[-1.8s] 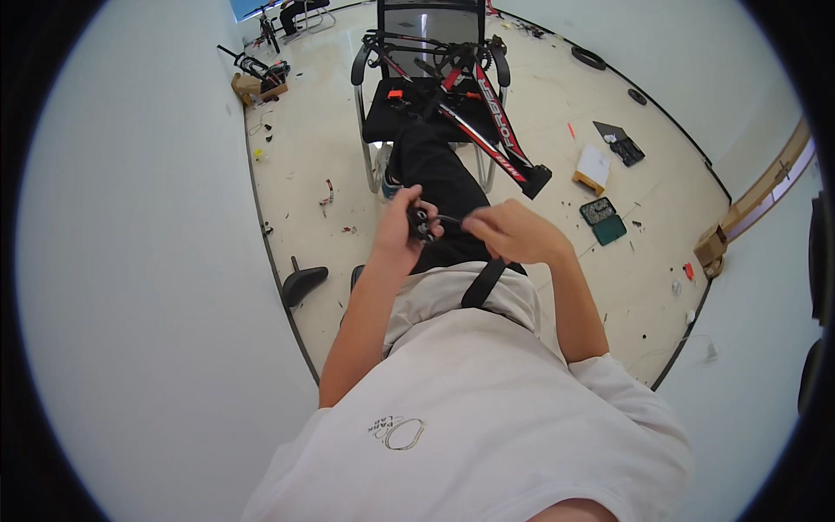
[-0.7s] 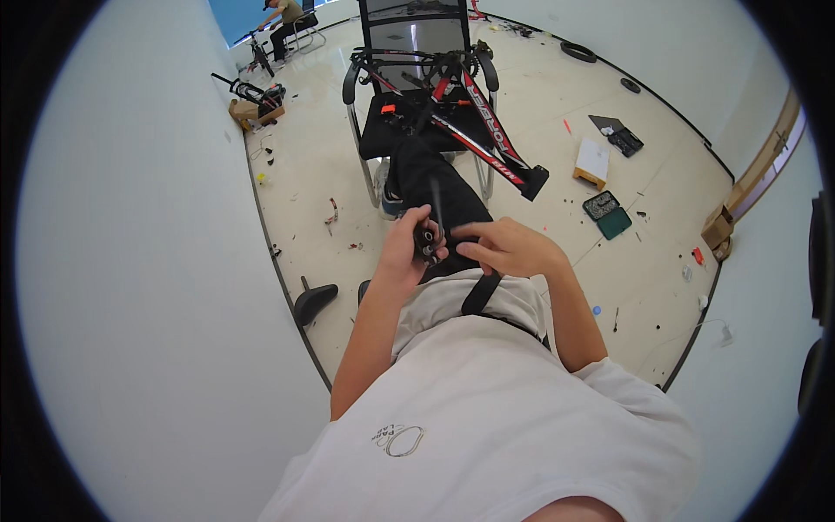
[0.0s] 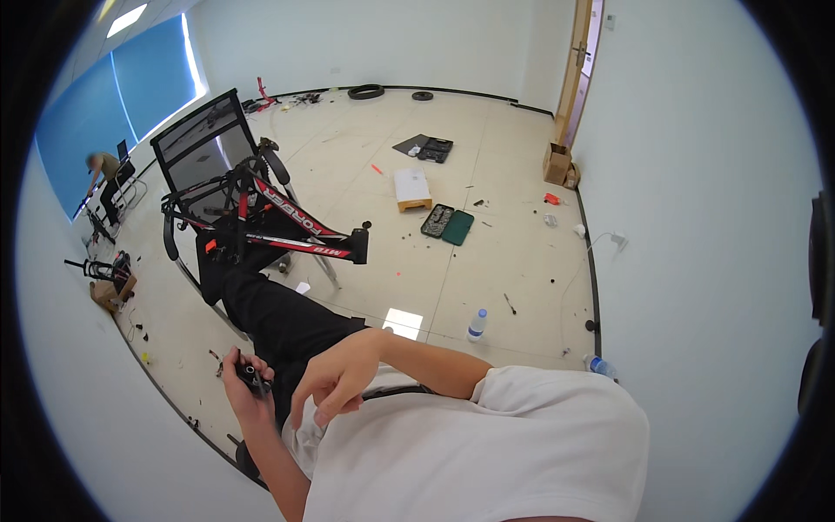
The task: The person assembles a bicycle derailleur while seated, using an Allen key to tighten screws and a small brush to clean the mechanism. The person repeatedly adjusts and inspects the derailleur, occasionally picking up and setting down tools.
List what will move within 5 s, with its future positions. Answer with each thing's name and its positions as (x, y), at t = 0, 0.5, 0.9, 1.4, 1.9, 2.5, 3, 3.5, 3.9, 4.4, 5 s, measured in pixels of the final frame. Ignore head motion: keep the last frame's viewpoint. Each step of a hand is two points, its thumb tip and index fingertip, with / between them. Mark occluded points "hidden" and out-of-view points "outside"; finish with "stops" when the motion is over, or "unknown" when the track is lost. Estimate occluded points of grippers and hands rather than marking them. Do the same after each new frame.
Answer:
black bicycle derailleur: (250, 377) (266, 378) (265, 368) (294, 372) (260, 377) (269, 373) (259, 378) (293, 370) (268, 372) (269, 375) (284, 366)
L-shaped Allen key: (217, 358) (252, 350) (255, 407) (268, 333) (292, 396) (296, 358) (286, 370) (275, 345) (262, 413) (300, 387) (294, 407)
left hand: (232, 346)/(243, 362) (249, 345)/(259, 362) (246, 348)/(258, 361) (275, 344)/(289, 355) (237, 348)/(248, 364) (248, 344)/(259, 360) (233, 350)/(244, 365) (268, 344)/(275, 352) (247, 343)/(258, 359) (245, 345)/(258, 361) (271, 342)/(282, 354)
right hand: (316, 415)/(299, 411) (299, 388)/(280, 369) (320, 418)/(279, 398) (303, 362)/(280, 326) (324, 421)/(330, 414) (309, 386)/(317, 372) (314, 404)/(328, 376) (287, 367)/(273, 343) (307, 426)/(286, 420) (311, 387)/(317, 396) (307, 428)/(297, 394)

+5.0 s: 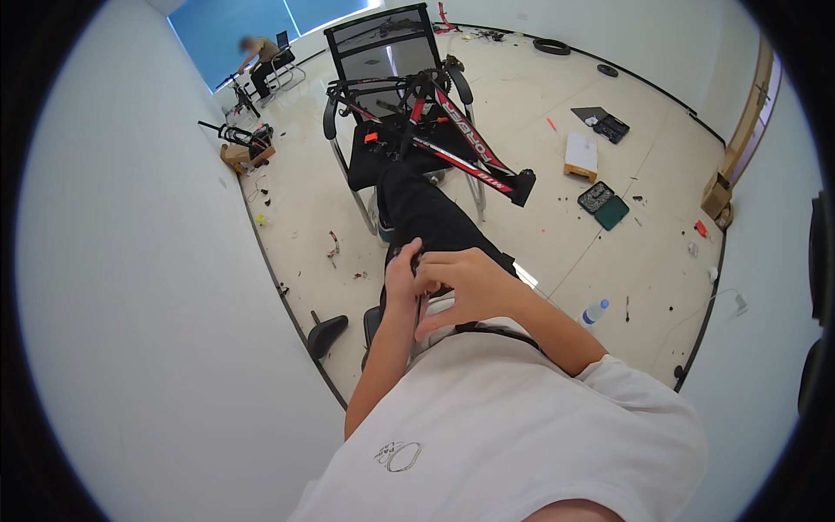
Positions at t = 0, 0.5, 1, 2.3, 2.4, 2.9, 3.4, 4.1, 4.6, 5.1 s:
black bicycle derailleur: (417, 265) (383, 262) (365, 260) (443, 278) (420, 269) (415, 268) (450, 274) (411, 245) (391, 259) (426, 258)
L-shaped Allen key: (419, 305) (424, 299) (404, 255) (432, 247) (437, 247) (460, 246) (454, 239) (445, 229) (430, 226) (460, 242)
left hand: (415, 238)/(421, 254) (363, 231)/(374, 249) (337, 238)/(355, 251) (442, 255)/(443, 252) (422, 247)/(422, 247) (431, 276)/(430, 231) (457, 261)/(454, 248) (427, 243)/(407, 227) (408, 242)/(390, 242) (448, 277)/(437, 233)
right hand: (421, 331)/(428, 295) (423, 293)/(421, 276) (418, 265)/(408, 273) (442, 245)/(435, 247) (438, 274)/(430, 274) (474, 221)/(463, 220) (449, 238)/(440, 236) (471, 225)/(458, 224) (457, 212)/(441, 220) (463, 223)/(458, 219)

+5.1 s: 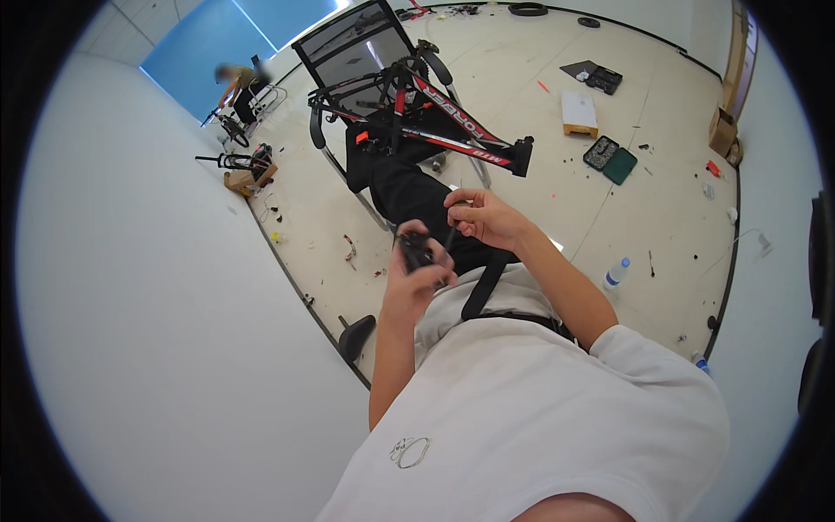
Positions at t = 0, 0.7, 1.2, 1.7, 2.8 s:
black bicycle derailleur: (417, 254) (365, 251) (358, 255) (378, 250) (418, 258)
L-shaped Allen key: (453, 231) (403, 218) (415, 228) (425, 228) (453, 234)
left hand: (442, 270)/(425, 228) (384, 236)/(362, 234) (387, 234)/(348, 233) (396, 249)/(372, 225) (435, 262)/(424, 230)
right hand: (452, 212)/(447, 207) (429, 235)/(419, 202) (438, 215)/(428, 221) (445, 218)/(440, 215) (450, 216)/(444, 205)

